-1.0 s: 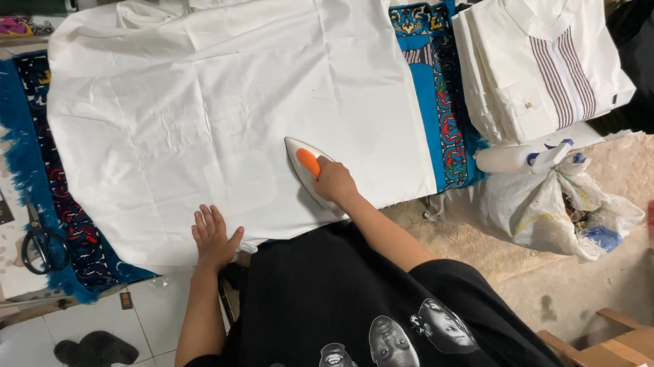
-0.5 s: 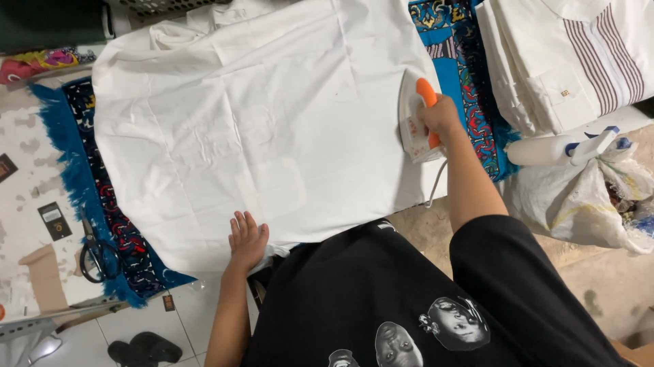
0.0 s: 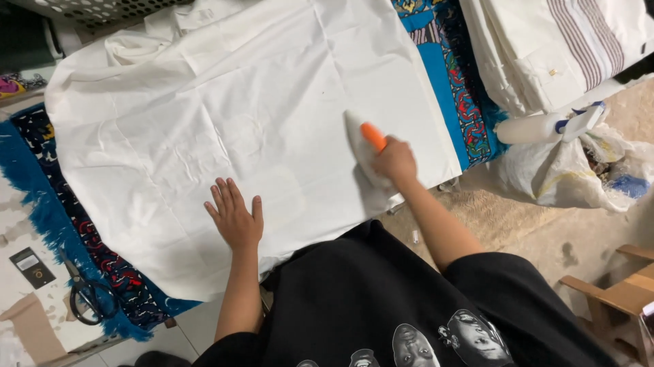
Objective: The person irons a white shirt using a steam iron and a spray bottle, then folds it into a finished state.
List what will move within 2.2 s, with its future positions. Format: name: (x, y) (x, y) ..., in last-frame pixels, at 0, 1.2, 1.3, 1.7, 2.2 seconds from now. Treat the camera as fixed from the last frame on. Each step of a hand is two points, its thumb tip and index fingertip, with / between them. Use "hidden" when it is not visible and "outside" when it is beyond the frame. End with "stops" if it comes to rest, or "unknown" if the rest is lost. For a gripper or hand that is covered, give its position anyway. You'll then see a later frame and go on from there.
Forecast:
white iron with orange handle: (373, 149) (391, 124) (342, 158) (376, 162) (346, 197)
left hand: (257, 199)/(229, 182) (254, 198)/(225, 182) (250, 199)/(226, 183) (252, 209)/(223, 191) (179, 239)/(152, 228)
right hand: (378, 158)/(382, 150) (396, 130)/(400, 127) (351, 164)/(352, 163) (382, 166)/(388, 164) (354, 207)/(358, 201)

